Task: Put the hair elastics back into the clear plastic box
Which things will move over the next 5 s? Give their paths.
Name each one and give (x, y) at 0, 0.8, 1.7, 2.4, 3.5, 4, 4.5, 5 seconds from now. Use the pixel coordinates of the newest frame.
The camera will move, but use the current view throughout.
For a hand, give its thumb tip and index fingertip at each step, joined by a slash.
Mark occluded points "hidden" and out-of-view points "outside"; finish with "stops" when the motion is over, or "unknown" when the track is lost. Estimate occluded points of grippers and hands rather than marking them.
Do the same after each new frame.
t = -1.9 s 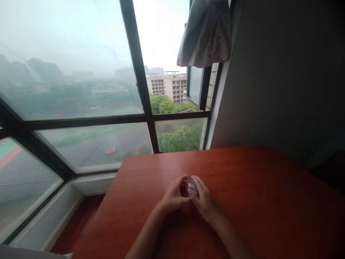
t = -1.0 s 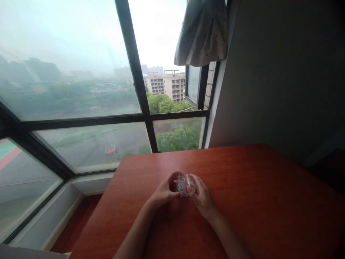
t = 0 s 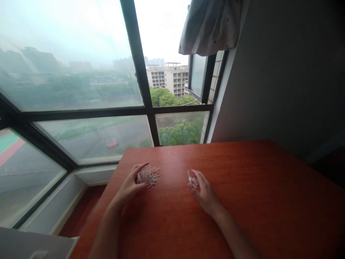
clear plastic box base: (144, 177) (149, 175) (149, 164) stops
clear plastic box lid: (193, 181) (197, 184) (188, 186) (188, 176) (165, 163) stops
left hand: (147, 184)/(149, 164) (151, 181)/(147, 166) (148, 168)/(141, 156) (184, 187)/(187, 188) (189, 186)/(191, 186) (189, 189)/(191, 187) stops
right hand: (190, 184)/(191, 171) (200, 174)/(193, 172) (191, 179)/(189, 179) (190, 181)/(190, 175) (194, 185)/(188, 180) stops

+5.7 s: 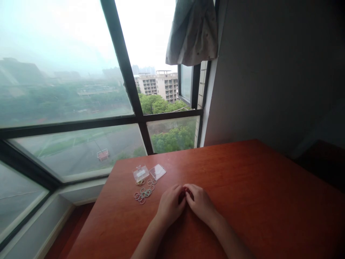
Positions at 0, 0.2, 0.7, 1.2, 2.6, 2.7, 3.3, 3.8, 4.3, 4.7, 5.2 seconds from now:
clear plastic box base: (141, 173) (141, 173) (141, 173) (141, 173) (141, 173) (141, 173) (143, 172) (143, 175) (136, 174) (146, 174) (150, 174)
bunch of colorful hair elastics: (144, 191) (144, 191) (144, 191) (144, 191) (144, 191) (144, 191) (144, 191) (144, 191) (144, 191) (152, 186) hidden
left hand: (184, 198)/(185, 196) (184, 198)/(186, 195) (184, 197)/(186, 195) (184, 198)/(186, 195) (183, 198)/(186, 195) (183, 199)/(186, 195) (145, 179)/(145, 172) (142, 181)/(147, 177) (134, 180)/(138, 176) (149, 182)/(152, 176) (158, 183)/(160, 182)

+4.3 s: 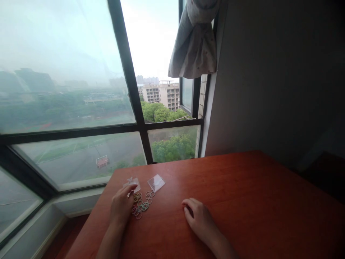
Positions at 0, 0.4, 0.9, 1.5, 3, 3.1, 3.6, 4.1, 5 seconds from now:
clear plastic box base: (134, 185) (144, 185) (148, 185) hidden (172, 191) (172, 191) (169, 187) (170, 188) (170, 190)
clear plastic box lid: (156, 183) (159, 182) (163, 185) (163, 175) (180, 178) (180, 178) (181, 177) (181, 177) (185, 194)
bunch of colorful hair elastics: (142, 204) (149, 201) hidden hidden (175, 202) hidden hidden hidden (180, 214)
left hand: (132, 191)/(136, 187) (147, 194)/(151, 187) (156, 195)/(159, 194) (158, 182)/(159, 183) (174, 202)/(175, 197) (173, 202)/(175, 198) (172, 195)/(172, 188) (181, 189)/(182, 185) (168, 197)/(171, 189)
right hand: (188, 208)/(181, 209) (187, 208)/(181, 208) (188, 208)/(181, 208) (187, 209)/(182, 208) (184, 205)/(181, 186) (183, 204)/(180, 186) (180, 206)/(178, 194) (189, 197)/(185, 194) (190, 202)/(186, 201)

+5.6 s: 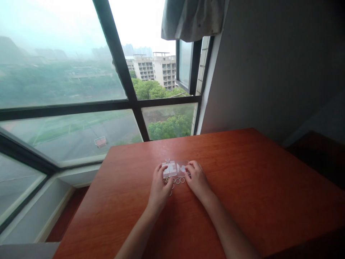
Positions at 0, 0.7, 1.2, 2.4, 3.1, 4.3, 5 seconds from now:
bunch of colorful hair elastics: (176, 183) (176, 183) (176, 183) (170, 192) (174, 193) stops
left hand: (170, 177)/(168, 167) (166, 177)/(165, 168) (162, 178)/(159, 177) (167, 191)/(165, 188) (170, 195)/(168, 191) (165, 188)/(166, 187) (165, 182)/(167, 182)
right hand: (187, 172)/(184, 172) (187, 174)/(184, 168) (186, 174)/(184, 174) (177, 187)/(174, 187) (180, 182)/(178, 184) (183, 185)/(180, 186) (183, 183)/(181, 185)

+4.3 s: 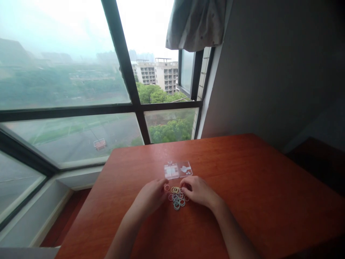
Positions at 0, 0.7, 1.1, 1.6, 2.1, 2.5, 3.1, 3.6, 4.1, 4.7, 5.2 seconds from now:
pink hair elastic: hidden hidden hidden hidden hidden hidden hidden hidden hidden (179, 184) (179, 176)
left hand: (167, 191)/(168, 190) (167, 184)/(169, 185) (166, 173)/(167, 175) (164, 173)/(165, 175) (163, 173)/(165, 173) (168, 177)/(167, 175) (167, 178)/(168, 178) (166, 175)/(168, 172) (164, 174)/(167, 173) (166, 174)/(168, 173) (177, 179)/(178, 180)
right hand: (184, 189)/(181, 190) (184, 186)/(183, 188) (184, 198)/(180, 197) (183, 191)/(181, 190) (178, 209)/(173, 209) (187, 200)/(179, 186) (183, 200)/(177, 194) (182, 191)/(179, 186) (181, 190)/(180, 189) (181, 186)/(180, 187) (182, 179)/(182, 180)

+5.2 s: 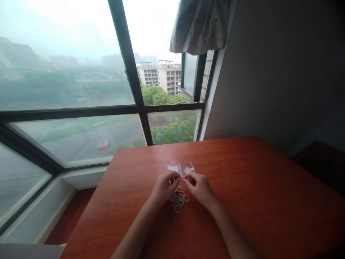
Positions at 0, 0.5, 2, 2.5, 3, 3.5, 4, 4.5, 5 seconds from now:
pink hair elastic: (182, 178) (164, 167) hidden hidden hidden hidden hidden hidden hidden
pale pink hair elastic: (187, 198) (187, 198) (188, 197) (186, 193) (183, 172) (166, 166) hidden hidden hidden
left hand: (180, 180)/(181, 181) (166, 167)/(166, 168) (167, 166)/(168, 165) (167, 167)/(168, 166) (181, 175)/(182, 174) (168, 167)/(169, 167) (167, 168)/(168, 164) (167, 168)/(168, 164) (169, 169)/(172, 167)
right hand: (185, 180)/(184, 182) (187, 184)/(185, 186) (189, 197)/(186, 195) (188, 191)/(186, 192) (185, 173)/(186, 174) (185, 182)/(186, 184) (185, 194)/(186, 193) (187, 197)/(186, 196) (188, 199)/(182, 197)

